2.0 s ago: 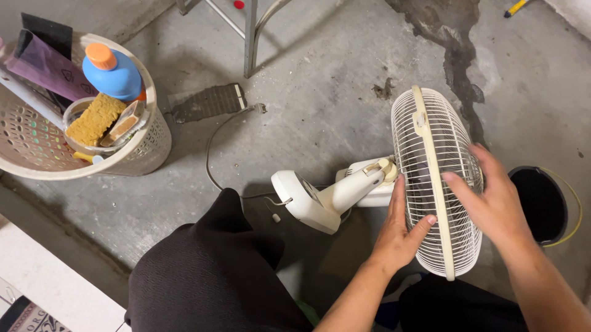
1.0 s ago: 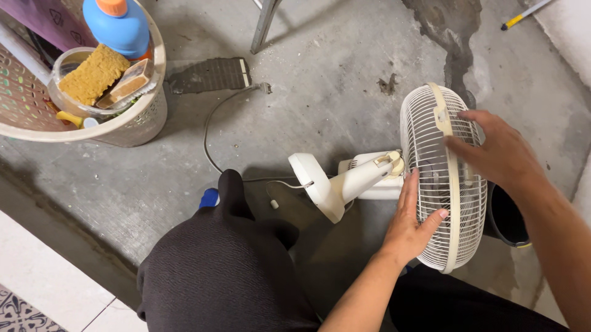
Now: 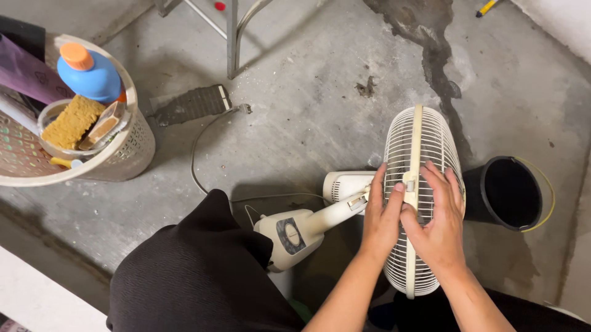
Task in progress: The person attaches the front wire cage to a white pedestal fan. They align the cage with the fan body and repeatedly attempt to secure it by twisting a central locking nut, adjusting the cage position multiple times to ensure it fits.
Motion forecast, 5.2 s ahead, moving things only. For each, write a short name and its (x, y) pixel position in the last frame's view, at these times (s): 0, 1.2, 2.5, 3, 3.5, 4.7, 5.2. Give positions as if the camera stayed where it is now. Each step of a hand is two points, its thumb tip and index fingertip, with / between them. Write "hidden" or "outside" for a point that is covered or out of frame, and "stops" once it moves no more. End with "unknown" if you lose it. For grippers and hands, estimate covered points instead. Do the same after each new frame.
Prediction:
white fan with wire cage: (399, 201) (415, 203) (407, 202) (403, 195) (402, 194) (396, 189) (395, 191)
left hand: (398, 186)/(385, 166) (409, 191)/(392, 163) (398, 197)/(405, 180) (400, 195)/(406, 186) (404, 198)/(396, 190) (405, 184)/(394, 162) (406, 178)/(393, 161)
right hand: (405, 206)/(425, 170) (420, 192)/(436, 173) (407, 196)/(428, 177) (413, 201)/(426, 180) (417, 205)/(423, 186) (416, 197)/(421, 154) (421, 199)/(422, 153)

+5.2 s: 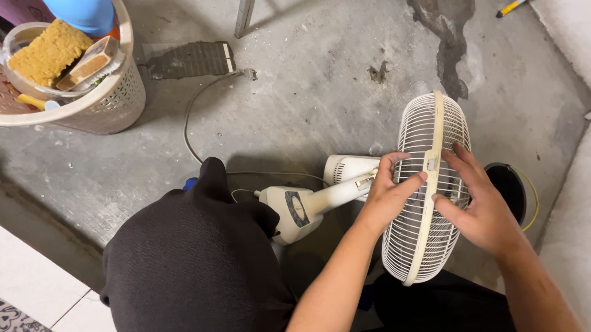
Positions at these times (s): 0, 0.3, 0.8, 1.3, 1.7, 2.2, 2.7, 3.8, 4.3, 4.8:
white fan with wire cage: (408, 187) (409, 187) (414, 184) (415, 180) (413, 180) (415, 180) (420, 180) (423, 188) (417, 184) (413, 183)
left hand: (424, 176)/(408, 156) (424, 172)/(409, 151) (425, 171)/(411, 138) (433, 176)/(406, 135) (433, 175)/(406, 136) (432, 177)/(406, 137) (427, 183)/(409, 140) (423, 188)/(404, 157) (415, 194)/(402, 161) (417, 194)/(402, 161)
right hand: (437, 200)/(446, 152) (436, 196)/(447, 146) (424, 171)/(452, 126) (442, 171)/(462, 124) (443, 184)/(478, 135) (433, 183)/(461, 133) (442, 174)/(464, 141) (440, 188)/(472, 166) (431, 187)/(461, 170) (435, 194)/(459, 174)

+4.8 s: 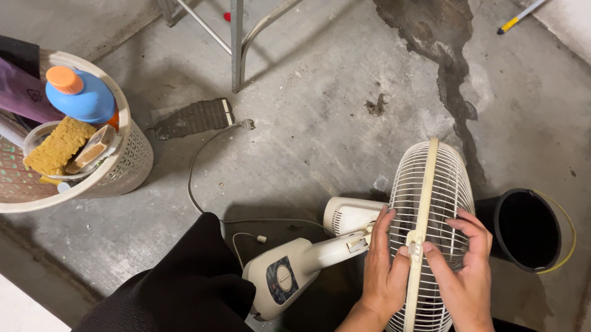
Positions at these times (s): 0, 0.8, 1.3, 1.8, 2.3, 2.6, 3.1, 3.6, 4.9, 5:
white fan with wire cage: (403, 235) (403, 239) (400, 239) (400, 242) (399, 247) (397, 248) (400, 249) (402, 252) stops
left hand: (406, 249)/(390, 211) (406, 235)/(394, 212) (410, 233)/(395, 212) (408, 232)/(394, 211) (411, 231)/(395, 209) (409, 230)/(396, 209) (398, 217)/(398, 213) (396, 221)/(391, 213) (420, 205)/(409, 204) (419, 205)/(410, 203)
right hand: (426, 246)/(450, 224) (421, 253)/(451, 221) (419, 255)/(448, 223) (418, 253)/(447, 222) (421, 250)/(450, 218) (425, 244)/(446, 220) (435, 229)/(448, 225) (452, 242)/(455, 230) (439, 228)/(450, 213) (443, 229)/(454, 215)

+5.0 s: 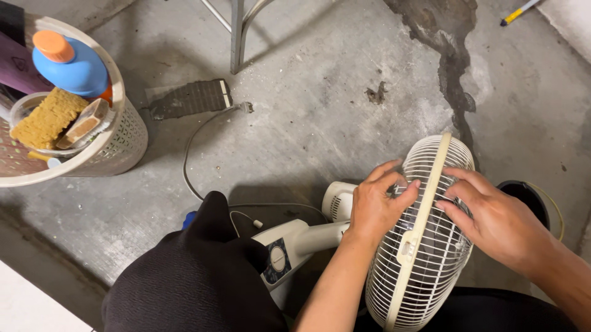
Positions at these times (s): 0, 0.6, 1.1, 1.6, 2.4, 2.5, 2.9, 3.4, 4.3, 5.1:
white fan with wire cage: (399, 232) (398, 232) (408, 218) (407, 217) (408, 209) stops
left hand: (416, 184)/(406, 183) (406, 184)/(403, 175) (411, 202)/(415, 177) (412, 193)/(396, 167) (422, 169)/(394, 149) (421, 169)/(391, 149) (420, 170)/(393, 150) (420, 174)/(400, 152) (420, 181)/(416, 174) (417, 179)/(419, 172)
right hand: (438, 209)/(449, 195) (439, 202)/(454, 196) (451, 157)/(453, 150) (413, 248)/(469, 198) (417, 227)/(467, 176) (417, 226)/(465, 176) (418, 225)/(464, 176) (418, 229)/(468, 180) (411, 246)/(468, 195) (410, 247)/(465, 196)

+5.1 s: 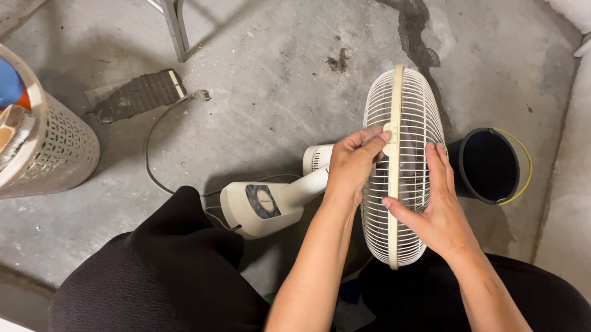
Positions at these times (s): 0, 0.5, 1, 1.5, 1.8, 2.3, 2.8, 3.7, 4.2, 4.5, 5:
white fan with wire cage: (383, 172) (382, 173) (384, 170) (382, 171) (381, 171) (382, 175) (385, 174) (370, 153) (351, 152) (350, 150) (364, 146)
left hand: (386, 136)/(388, 130) (384, 137)/(390, 132) (375, 141)/(380, 127) (374, 135)/(368, 116) (374, 135)/(368, 116) (375, 149)/(359, 129) (380, 192)/(357, 160) (377, 131)/(340, 124) (326, 112)/(304, 113) (309, 114)/(291, 115) (319, 111)/(281, 111)
right hand: (386, 204)/(433, 146) (386, 203)/(434, 146) (383, 174)/(433, 129) (382, 148)/(418, 111) (386, 149)/(412, 112) (390, 162)/(406, 114) (392, 151)/(406, 104) (351, 100)/(362, 65) (409, 174)/(417, 121) (411, 196)/(417, 144) (417, 191)/(419, 131)

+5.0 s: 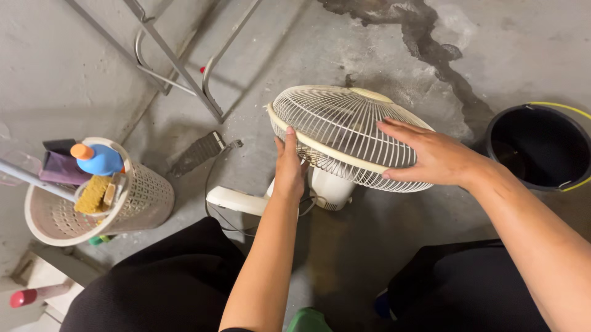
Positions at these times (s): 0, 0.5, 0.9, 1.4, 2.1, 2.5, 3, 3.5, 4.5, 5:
white fan with wire cage: (337, 148) (332, 143) (322, 142) (322, 140) (318, 138) (319, 138) (321, 137) (321, 141) (314, 141) (323, 146)
left hand: (289, 130)/(278, 137) (252, 128)/(266, 124) (234, 138)/(246, 136) (260, 131)/(244, 124) (352, 159)/(274, 125) (353, 162)/(274, 127) (353, 162)/(273, 130) (377, 175)/(300, 140) (363, 164)/(300, 133) (349, 167)/(326, 136)
right hand: (386, 178)/(379, 121) (423, 138)/(418, 121) (405, 161)/(402, 118) (381, 151)/(385, 101) (371, 160)/(378, 97) (374, 162)/(377, 102) (374, 139)/(372, 102) (364, 172)/(369, 103) (361, 160)/(363, 100) (349, 156)/(352, 97)

